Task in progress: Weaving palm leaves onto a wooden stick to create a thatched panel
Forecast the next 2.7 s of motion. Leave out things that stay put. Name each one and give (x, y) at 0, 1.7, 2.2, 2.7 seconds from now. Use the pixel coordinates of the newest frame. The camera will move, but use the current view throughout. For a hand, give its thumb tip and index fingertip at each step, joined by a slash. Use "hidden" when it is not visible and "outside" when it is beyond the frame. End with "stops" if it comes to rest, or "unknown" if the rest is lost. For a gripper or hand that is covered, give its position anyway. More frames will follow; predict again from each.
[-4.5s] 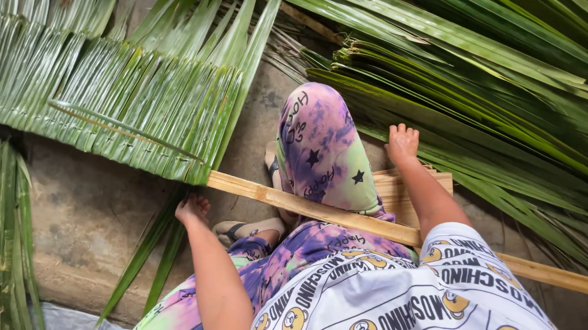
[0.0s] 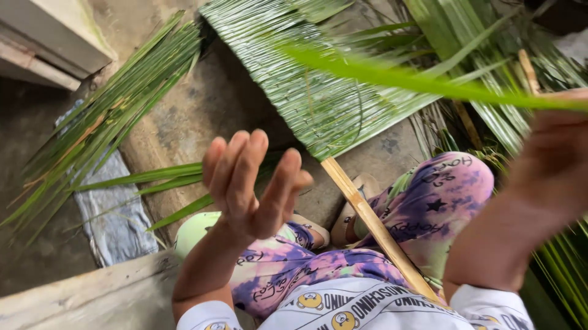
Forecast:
long green palm leaf: (423, 82) (255, 53) (180, 62) (114, 95)
long green palm leaf: hidden (487, 187) (450, 132) (399, 55)
left hand: (310, 173)/(293, 153) (227, 155)/(219, 148) (201, 151)/(188, 148) (168, 164)/(130, 155)
right hand: outside/(583, 123) (500, 228)/(506, 226) unknown

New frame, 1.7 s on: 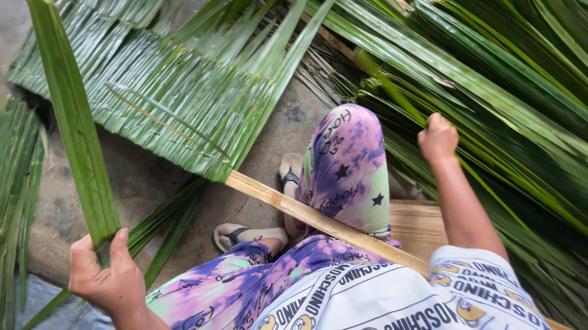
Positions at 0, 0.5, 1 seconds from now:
long green palm leaf: (72, 119) outside outside
long green palm leaf: (401, 99) (336, 73) (233, 31)
left hand: (121, 234)/(104, 235) (82, 254)/(61, 262) (38, 301)/outside

